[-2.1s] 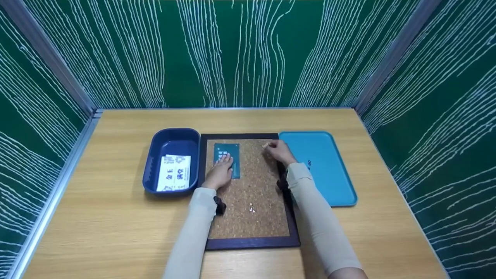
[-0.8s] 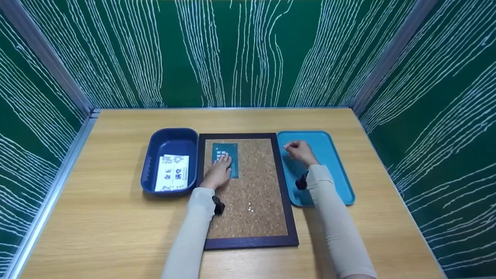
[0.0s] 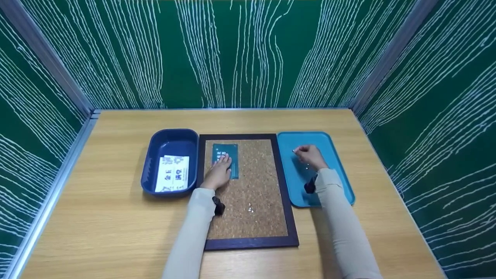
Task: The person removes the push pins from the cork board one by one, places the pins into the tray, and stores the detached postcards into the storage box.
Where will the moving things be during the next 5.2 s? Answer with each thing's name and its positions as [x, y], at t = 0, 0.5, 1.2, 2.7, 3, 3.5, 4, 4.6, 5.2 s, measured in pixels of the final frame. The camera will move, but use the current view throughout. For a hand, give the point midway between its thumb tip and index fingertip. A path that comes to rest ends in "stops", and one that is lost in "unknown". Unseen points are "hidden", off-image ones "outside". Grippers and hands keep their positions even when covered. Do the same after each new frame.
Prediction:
small push pin: [294, 150] [298, 152] [302, 155] [310, 160] stops
right hand: [305, 150] [308, 152] [314, 153] [322, 160] stops

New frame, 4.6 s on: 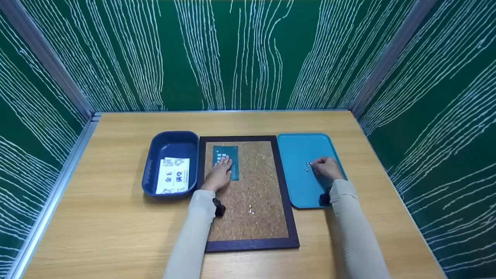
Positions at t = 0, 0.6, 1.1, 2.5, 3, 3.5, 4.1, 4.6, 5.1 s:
right hand: [323, 164] [323, 160] [317, 154] [276, 149] [264, 150] [256, 152] [253, 154] stops

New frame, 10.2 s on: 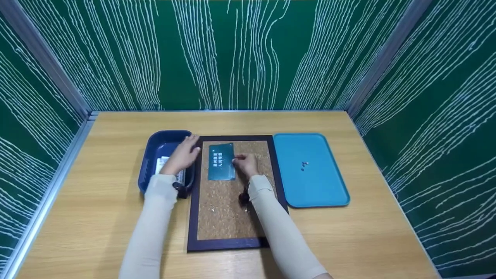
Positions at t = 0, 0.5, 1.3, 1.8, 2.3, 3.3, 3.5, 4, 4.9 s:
teal postcard with white text: [221, 162] [221, 162] [221, 162] [221, 162] [222, 162] [222, 161] [221, 161] [221, 160] [217, 153]
left hand: [209, 139] [183, 140] [159, 149] [154, 152] unknown
right hand: [244, 157] [244, 157] [244, 158] [244, 158] [244, 158] [243, 157] [244, 156] [244, 155] [239, 148]

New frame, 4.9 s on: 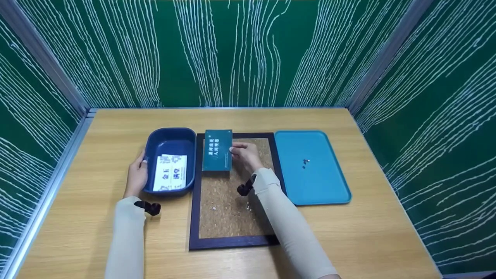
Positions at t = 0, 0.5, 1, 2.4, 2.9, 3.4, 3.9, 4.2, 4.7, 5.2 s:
teal postcard with white text: [218, 150] [208, 147] [196, 147] [174, 157] [175, 161] [176, 162] [175, 164] [175, 165] [174, 168] hidden
right hand: [240, 146] [231, 142] [219, 142] [197, 151] [196, 155] [195, 156] stops

